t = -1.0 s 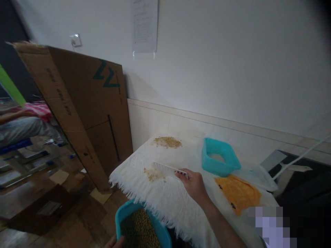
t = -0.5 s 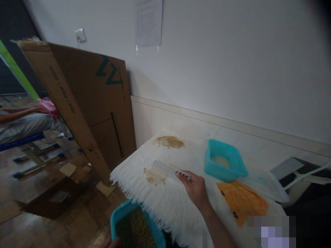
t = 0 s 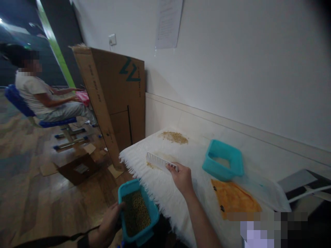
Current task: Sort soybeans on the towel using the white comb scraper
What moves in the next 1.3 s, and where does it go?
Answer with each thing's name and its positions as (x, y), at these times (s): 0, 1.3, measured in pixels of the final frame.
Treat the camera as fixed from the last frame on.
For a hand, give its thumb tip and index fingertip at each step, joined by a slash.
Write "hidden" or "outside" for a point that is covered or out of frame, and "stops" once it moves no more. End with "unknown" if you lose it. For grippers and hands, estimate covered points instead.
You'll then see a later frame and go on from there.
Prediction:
white comb scraper: (161, 163) (152, 168)
teal container with soybeans: (138, 211) (124, 202)
small pile of soybeans: (152, 165) (144, 167)
left hand: (130, 204)/(125, 208) (118, 197)/(115, 199)
right hand: (166, 164)/(165, 166) (156, 172)/(157, 174)

